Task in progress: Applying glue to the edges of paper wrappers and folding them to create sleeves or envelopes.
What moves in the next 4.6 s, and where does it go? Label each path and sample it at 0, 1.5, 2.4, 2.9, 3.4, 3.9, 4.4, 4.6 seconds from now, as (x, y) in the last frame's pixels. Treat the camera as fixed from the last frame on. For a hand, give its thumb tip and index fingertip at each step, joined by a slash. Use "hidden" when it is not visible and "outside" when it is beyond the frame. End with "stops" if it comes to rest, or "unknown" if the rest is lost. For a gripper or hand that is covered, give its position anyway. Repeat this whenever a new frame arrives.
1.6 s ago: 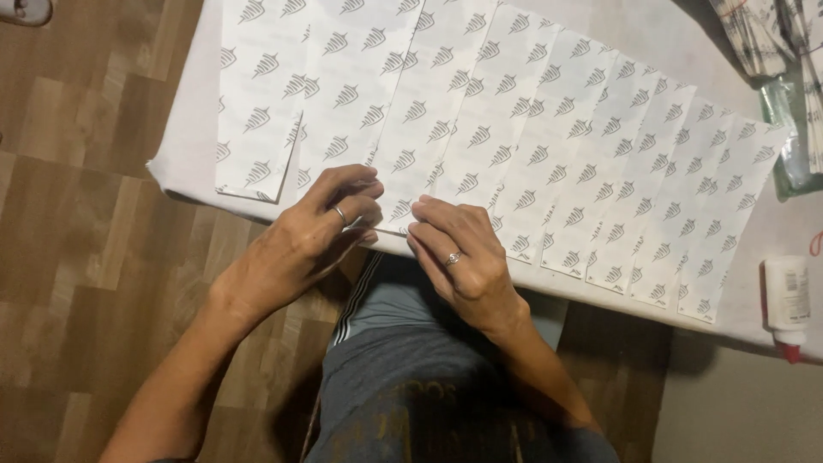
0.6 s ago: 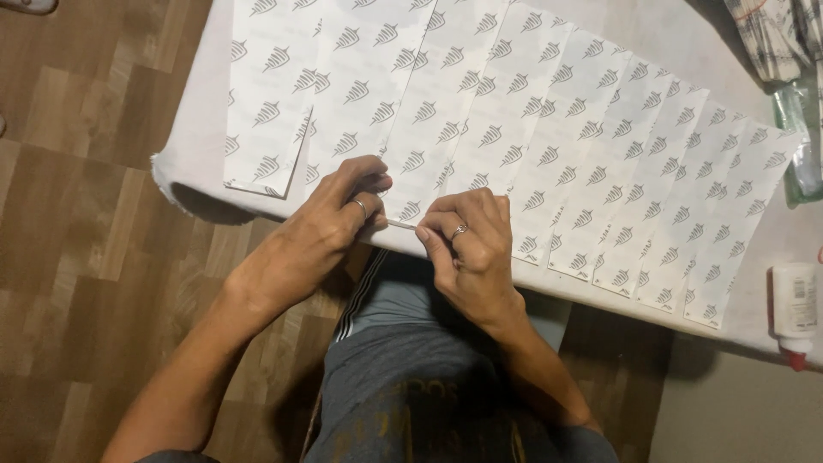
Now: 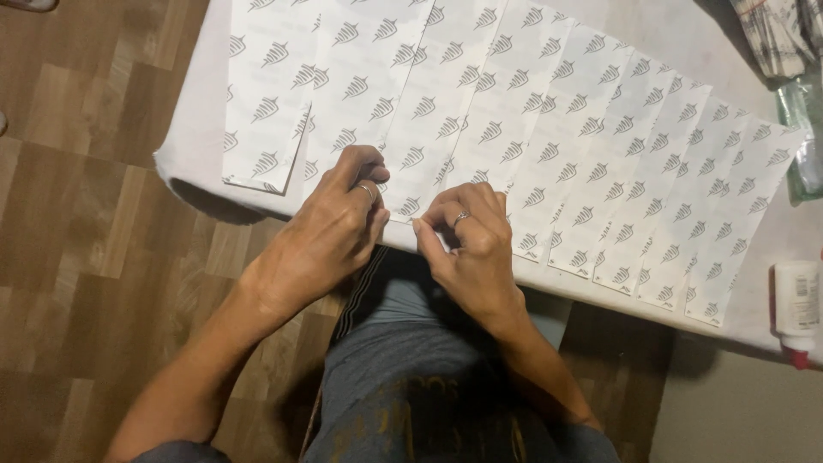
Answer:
left hand: (383, 203)/(372, 208) (377, 212)/(380, 186) (298, 207)/(300, 205) (304, 198)/(307, 189) (312, 190)/(290, 203) (301, 180)/(294, 171) (303, 184)/(298, 171) (310, 187)/(302, 178)
right hand: (418, 214)/(431, 229) (422, 221)/(415, 204) (345, 212)/(349, 208) (347, 201)/(354, 209) (350, 199)/(359, 212) (339, 197)/(349, 190) (357, 205)/(353, 192) (328, 201)/(345, 188)

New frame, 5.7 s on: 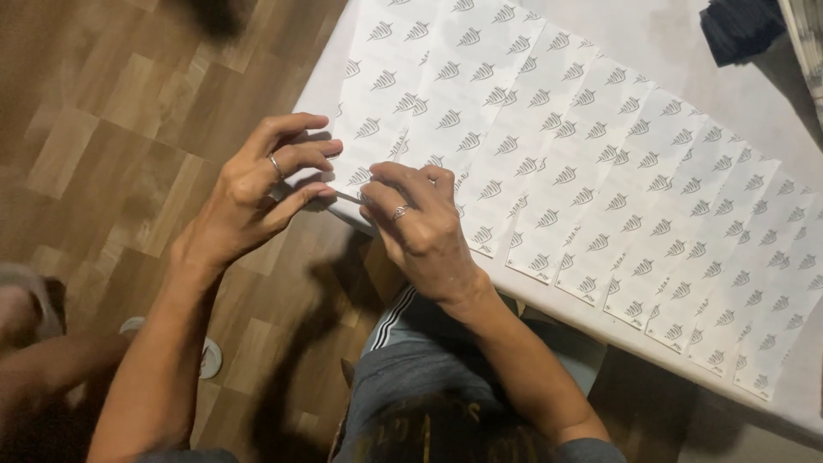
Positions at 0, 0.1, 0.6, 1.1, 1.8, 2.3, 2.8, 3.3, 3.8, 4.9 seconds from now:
left hand: (329, 188)/(329, 164) (329, 190)/(324, 179) (327, 184)/(323, 177) (332, 173)/(321, 177) (338, 174)/(321, 164) (360, 187)/(317, 147) (320, 173)/(304, 145) (329, 170)/(300, 143) (321, 160)/(303, 140) (501, 278)/(513, 267)
right hand: (366, 198)/(367, 191) (371, 197)/(369, 196) (364, 192)/(371, 198) (371, 187)/(377, 197) (352, 181)/(366, 175) (370, 191)/(368, 176) (352, 186)/(367, 174) (367, 189)/(363, 172) (365, 189)/(362, 167) (578, 342)/(602, 319)

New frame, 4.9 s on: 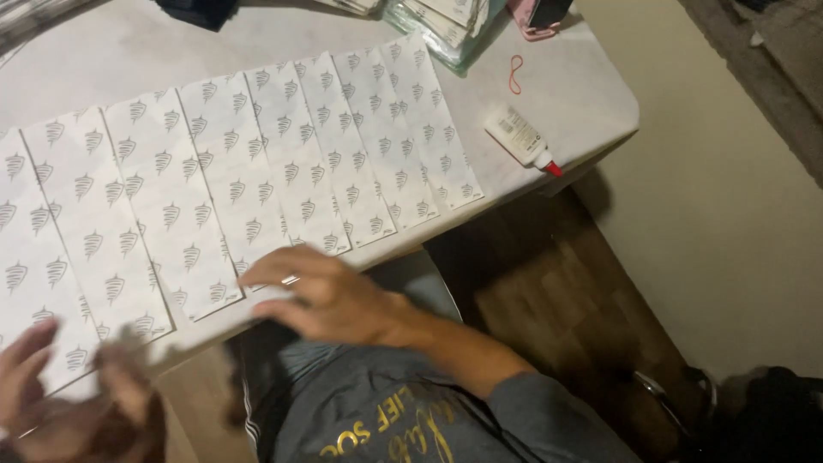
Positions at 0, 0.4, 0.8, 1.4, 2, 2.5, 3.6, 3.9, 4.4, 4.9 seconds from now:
thin batch of white patterned paper sleeves: (193, 199) (193, 199) (193, 199) (193, 199) (193, 199) (193, 199) (202, 173) (183, 176) (150, 194) (135, 213)
left hand: (107, 342)/(66, 339) (392, 258)/(390, 242) (443, 263)/(449, 249) (397, 243)/(401, 236) (380, 248)/(381, 242) (389, 253)/(385, 250) outside outside outside (13, 201)/outside
right hand: (255, 311)/(242, 282) (515, 193)/(523, 177) (513, 212)/(519, 199) (414, 235)/(416, 227) (427, 223)/(433, 212) (408, 232)/(405, 226) (410, 122)/(454, 101) (386, 123)/(422, 110) (281, 146)/(291, 104) (219, 168)/(219, 135)

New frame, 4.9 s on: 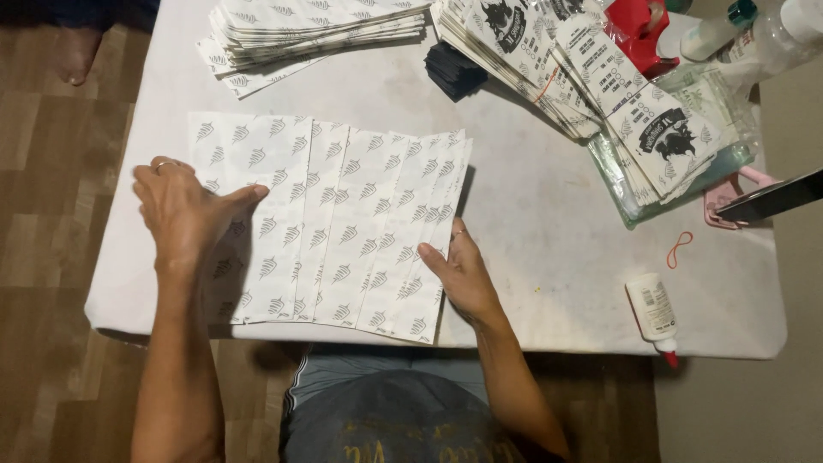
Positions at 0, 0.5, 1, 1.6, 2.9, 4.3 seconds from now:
thin batch of white patterned paper sleeves: (328, 229) (322, 227) (358, 224) (409, 206) (443, 221) (450, 223)
left hand: (266, 191)/(180, 178) (290, 202)/(216, 171) (363, 207)/(308, 179) (391, 157)/(390, 165) (394, 213)/(364, 170) (413, 219)/(397, 180)
right hand: (421, 245)/(425, 213) (382, 233)/(383, 211) (363, 243)/(383, 201) (430, 238)/(456, 158) (510, 253)/(530, 229) (561, 247)/(561, 244)

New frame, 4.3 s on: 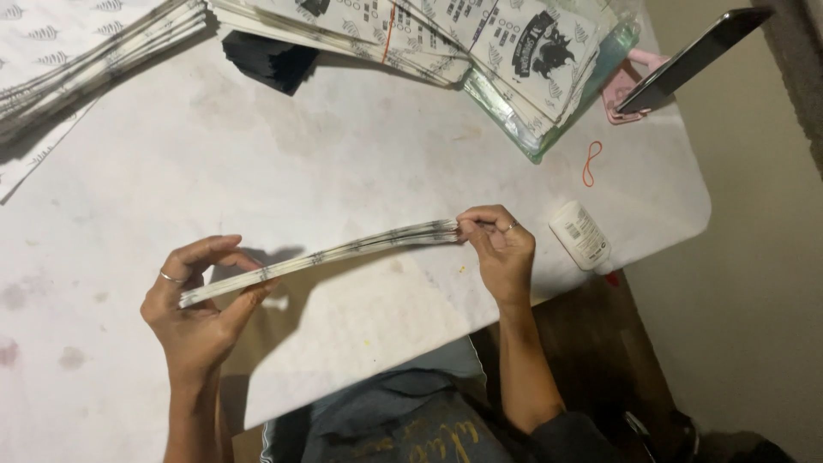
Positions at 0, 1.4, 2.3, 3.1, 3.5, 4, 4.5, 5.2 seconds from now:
thin batch of white patterned paper sleeves: (328, 255) (325, 260) (461, 456) (347, 460) outside (468, 363) (355, 300) (420, 199)
left hand: (274, 277)/(230, 243) (271, 273)/(243, 253) outside/(366, 451) outside (475, 436)/(445, 455) (398, 401)/(373, 403) (311, 328)/(286, 313) (122, 216)/(111, 229)
right hand: (464, 223)/(463, 220) (437, 250)/(432, 235) outside/(575, 457) (486, 452)/outside (455, 418)/(470, 424) (581, 321)/(595, 315) (447, 281)/(444, 262) (500, 247)/(510, 237)

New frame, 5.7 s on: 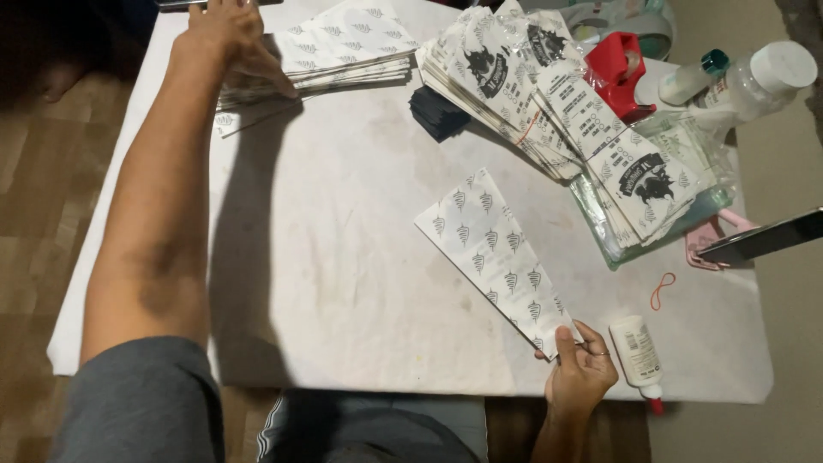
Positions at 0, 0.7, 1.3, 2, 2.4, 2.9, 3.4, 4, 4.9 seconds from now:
thin batch of white patterned paper sleeves: (499, 261) (493, 262) (468, 225) (405, 245) (457, 239) (516, 271) (487, 276) (479, 285) (358, 268)
thick stack of white patterned paper sleeves: (319, 58) (312, 79) (351, 233) (355, 246) (369, 239) (383, 230) (415, 234) (440, 256) (350, 214)
left hand: (296, 98)/(250, 2) (312, 119)/(258, 67) (385, 265)/(316, 247) (361, 277)/(334, 259) (421, 289)/(322, 233) (426, 281)/(332, 230) (421, 292)/(366, 218) (433, 294)/(394, 250) (330, 264)/(308, 189)
right hand: (562, 329)/(572, 324) (561, 328)/(569, 323) (533, 311)/(540, 308) (457, 306)/(480, 298) (507, 314)/(530, 294) (532, 336)/(550, 318) (489, 324)/(495, 302) (465, 307)/(460, 283) (479, 316)/(474, 277)

